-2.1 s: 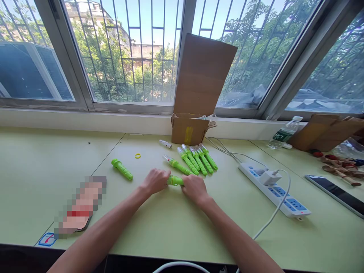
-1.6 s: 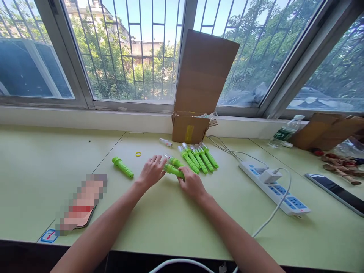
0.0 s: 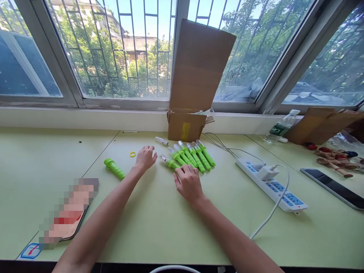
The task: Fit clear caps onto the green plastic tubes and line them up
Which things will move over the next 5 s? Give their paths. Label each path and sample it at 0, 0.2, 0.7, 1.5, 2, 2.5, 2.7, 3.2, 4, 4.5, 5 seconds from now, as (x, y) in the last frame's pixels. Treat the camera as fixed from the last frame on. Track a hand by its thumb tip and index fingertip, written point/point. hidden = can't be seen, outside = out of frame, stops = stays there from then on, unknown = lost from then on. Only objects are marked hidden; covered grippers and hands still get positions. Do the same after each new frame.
green plastic tube: (115, 170) (115, 170) (115, 170) (115, 170) (115, 170) (115, 170) (117, 168) (138, 177) (169, 179) stops
clear plastic cap: (162, 141) (162, 141) (162, 140) (153, 144) (150, 151) stops
left hand: (156, 154)/(155, 151) (156, 149)/(154, 146) (165, 145)/(164, 137) (156, 151)/(157, 149) (153, 159)/(155, 158) (141, 156)/(137, 152) (129, 157)/(124, 154) (139, 159)/(137, 158) (166, 165)/(166, 166) (155, 160)/(154, 161) (151, 163)/(149, 163)
right hand: (176, 175)/(176, 173) (176, 175)/(175, 174) (175, 176)/(175, 177) (174, 177)/(174, 177) (173, 178)/(174, 178) (173, 179)/(173, 178) (173, 179)/(173, 178) (173, 179)/(172, 177) (169, 183)/(170, 177) stops

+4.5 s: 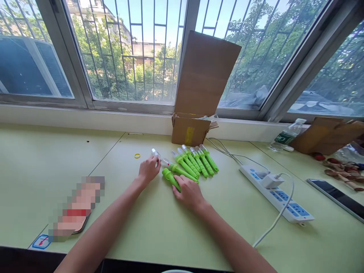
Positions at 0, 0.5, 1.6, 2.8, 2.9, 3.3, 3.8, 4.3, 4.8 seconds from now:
green plastic tube: (172, 180) (172, 179) (172, 179) (172, 180) (172, 180) (175, 171) (177, 172) (175, 175) (176, 175)
small yellow ring: (137, 155) (137, 155) hidden (154, 160) (155, 160) (155, 159) (155, 158) (161, 162) (166, 166)
left hand: (160, 162)/(158, 164) (155, 165)/(153, 165) (144, 163)/(150, 159) (154, 164)/(153, 166) (155, 163)/(154, 165) (157, 159)/(157, 158) (159, 157)/(157, 156) (168, 162)/(166, 165) (171, 168)/(169, 166)
right hand: (174, 186)/(173, 178) (173, 186)/(174, 179) (173, 185)/(174, 179) (173, 186)/(174, 180) (174, 185)/(174, 180) (179, 178)/(178, 172) (181, 179)/(179, 170) (179, 181)/(176, 172) (179, 181)/(175, 173)

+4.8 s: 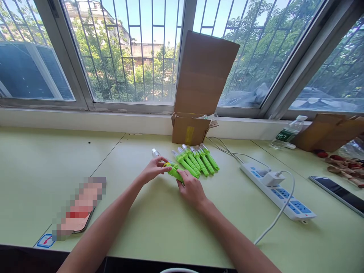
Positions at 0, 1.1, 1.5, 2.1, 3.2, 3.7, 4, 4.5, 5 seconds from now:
green plastic tube: (176, 174) (178, 177) (178, 177) (180, 176) (182, 177) (183, 179) (185, 181) (183, 175) (180, 176)
small yellow ring: (167, 165) (170, 169) (171, 168) (173, 167) (174, 165) (175, 164) (176, 163) (175, 162) (173, 163)
right hand: (179, 180)/(176, 172) (177, 182)/(173, 167) (177, 181)/(174, 167) (178, 180)/(175, 164) (178, 176)/(177, 164) stops

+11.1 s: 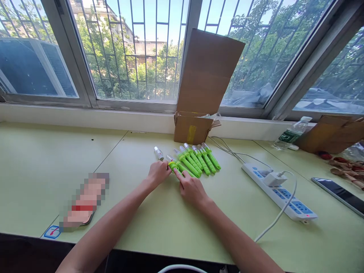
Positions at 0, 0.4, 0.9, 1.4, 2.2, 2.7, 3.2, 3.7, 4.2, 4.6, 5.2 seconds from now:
right hand: (183, 184)/(175, 169) (182, 185)/(174, 169) (180, 181)/(176, 167) (183, 181)/(177, 167) (185, 181)/(178, 166) (184, 177)/(181, 162) (185, 178)/(177, 167) (186, 179)/(176, 167) (181, 177)/(177, 166) (183, 178)/(176, 169) (184, 178)/(175, 170)

